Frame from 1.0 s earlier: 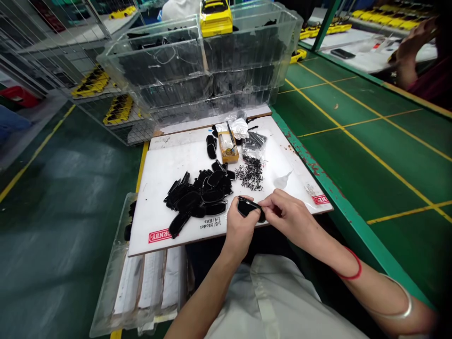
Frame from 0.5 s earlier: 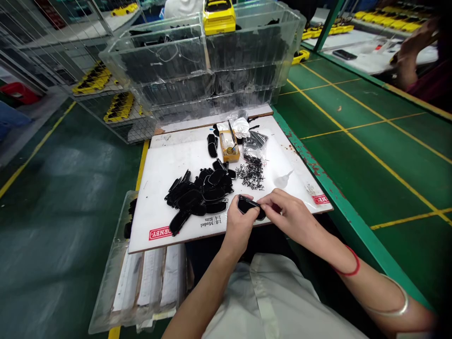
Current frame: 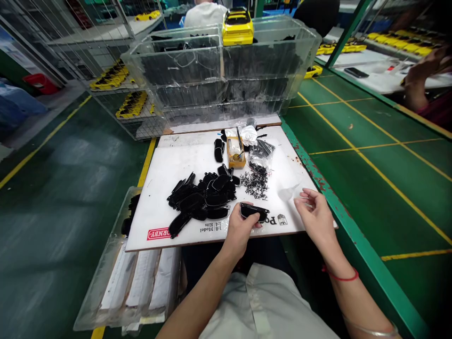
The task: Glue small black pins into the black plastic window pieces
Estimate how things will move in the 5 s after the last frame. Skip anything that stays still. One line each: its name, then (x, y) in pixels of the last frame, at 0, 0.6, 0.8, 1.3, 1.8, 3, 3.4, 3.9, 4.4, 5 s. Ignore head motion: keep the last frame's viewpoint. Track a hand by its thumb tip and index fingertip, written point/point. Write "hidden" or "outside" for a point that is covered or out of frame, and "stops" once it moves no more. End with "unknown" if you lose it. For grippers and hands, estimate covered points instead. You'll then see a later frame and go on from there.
white glue bottle: (287, 194) (291, 192) (298, 202) (301, 224) (289, 225) stops
right hand: (295, 198)/(302, 189) (290, 192)/(288, 183) (298, 200)/(295, 191) (294, 216)/(298, 212) (283, 217)/(286, 211) stops

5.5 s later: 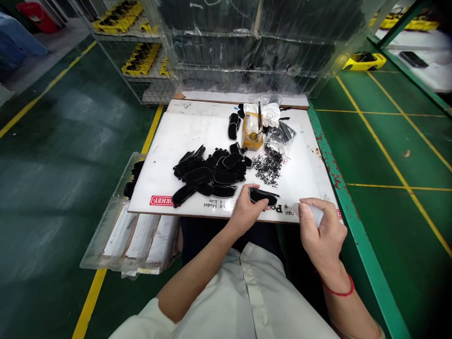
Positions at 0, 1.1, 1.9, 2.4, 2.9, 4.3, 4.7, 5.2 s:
black plastic window piece: (263, 197) (263, 197) (263, 197) (263, 196) (262, 195) (257, 190) stops
white glue bottle: (312, 214) (312, 214) (310, 214) (324, 215) (313, 189) (324, 185) (314, 186) (313, 185)
left hand: (268, 200)/(260, 188) (268, 200)/(260, 188) (268, 199)/(260, 188) (268, 198)/(260, 188) (267, 197)/(259, 187) (263, 194)/(253, 182) stops
right hand: (301, 207)/(303, 202) (301, 207)/(304, 202) (299, 206)/(301, 201) (314, 207)/(314, 202) (318, 183)/(308, 185) (302, 175)/(303, 173) (296, 175)/(297, 173) (293, 173)/(294, 172)

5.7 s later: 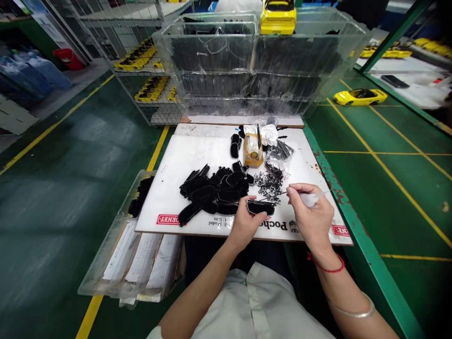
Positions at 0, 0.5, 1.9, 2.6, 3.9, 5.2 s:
black plastic window piece: (261, 207) (261, 208) (262, 225) (281, 228) (277, 229) (271, 226)
white glue bottle: (309, 200) (302, 148) (280, 202) (299, 210) (300, 218) (287, 226)
thin metal pick tool: (282, 194) (283, 138) hidden hidden hidden hidden
small black pin: hidden hidden hidden (283, 207) (283, 225) (271, 220)
left hand: (268, 211)/(257, 199) (268, 211)/(258, 201) (266, 218)/(260, 218) (283, 210)/(282, 212) (282, 225)/(281, 231) (274, 227)/(271, 213)
right hand: (291, 189)/(292, 186) (289, 140)/(287, 139) (277, 204)/(277, 205) (286, 204)/(286, 208) (283, 223)/(284, 224) (274, 221)/(275, 221)

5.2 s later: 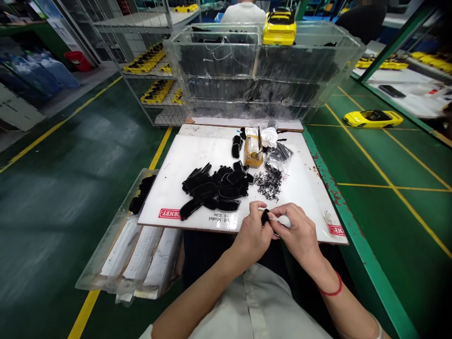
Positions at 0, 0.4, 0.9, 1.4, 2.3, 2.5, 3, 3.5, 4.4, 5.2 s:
black plastic window piece: (269, 221) (280, 233) (286, 243) (284, 244) (285, 224) (290, 221) (290, 222) (278, 223) (272, 219) (273, 219)
white glue bottle: (284, 221) (297, 219) (296, 225) (296, 228) (305, 216) (310, 217) (311, 220) (297, 223) (292, 214) (311, 219)
left hand: (272, 222)/(269, 209) (274, 224)/(273, 216) (279, 225)/(280, 223) (280, 225)/(282, 224) (279, 211)/(280, 208) (282, 210)/(283, 206) (284, 208)/(285, 205) (279, 208)/(282, 205) (274, 216)/(269, 201) (274, 218)/(265, 208)
right hand: (272, 216)/(272, 217) (278, 214)/(277, 213) (280, 225)/(278, 228) (280, 224)/(279, 226) (292, 214)/(293, 212) (296, 215)/(295, 213) (296, 218)/(296, 215) (284, 223)/(283, 218) (282, 214)/(280, 206) (297, 212)/(301, 209)

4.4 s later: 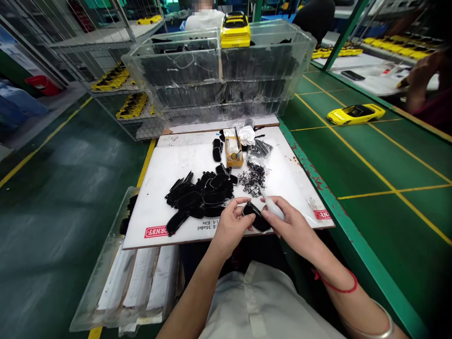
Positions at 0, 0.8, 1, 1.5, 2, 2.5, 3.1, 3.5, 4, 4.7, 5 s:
black plastic window piece: (256, 218) (259, 217) (259, 218) (259, 218) (259, 218) (259, 218) (259, 218) (259, 218) (260, 218) (251, 209) (252, 209)
white glue bottle: (274, 209) (291, 211) (289, 214) (282, 215) (281, 214) (281, 214) (280, 214) (282, 214) (285, 214) (255, 155) (247, 149)
right hand: (265, 211)/(263, 203) (278, 206)/(282, 203) (278, 207)/(279, 205) (272, 209)/(273, 206) (270, 208)/(271, 205) (271, 208)/(271, 206) (271, 209)/(271, 206) (272, 209)/(272, 205) (274, 207)/(275, 204) (244, 159)/(252, 155) (238, 151)/(239, 150)

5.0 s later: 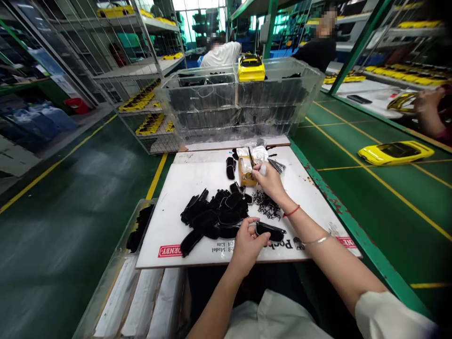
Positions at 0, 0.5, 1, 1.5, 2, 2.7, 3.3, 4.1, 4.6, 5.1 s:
black plastic window piece: (270, 233) (270, 233) (269, 234) (270, 233) (269, 235) (269, 240) (271, 244) (282, 244) (286, 246) (290, 251)
white glue bottle: (263, 169) (307, 202) (294, 215) (305, 182) (268, 173) (286, 216) (287, 218) (297, 221) (301, 225) (307, 231)
thin metal pick tool: (251, 169) (279, 201) (269, 214) (279, 181) (253, 172) hidden hidden hidden hidden hidden
small black pin: hidden hidden hidden hidden hidden hidden hidden (279, 225) (281, 229) (284, 233)
left hand: (272, 233)/(260, 222) (271, 233)/(260, 222) (272, 235)/(260, 222) (272, 233)/(262, 221) (272, 234)/(263, 224) (273, 238)/(265, 231) (268, 232)/(268, 234) (278, 227)/(276, 231) (279, 228)/(280, 235) (279, 230)/(281, 238)
right hand: (253, 171)/(255, 170) (284, 197)/(285, 192) (276, 211)/(277, 205) (286, 177)/(288, 174) (261, 171)/(258, 167) (281, 218)/(280, 216) (282, 219)/(281, 218) (282, 224)/(284, 228) (285, 228)/(287, 233) (290, 232)/(289, 232)

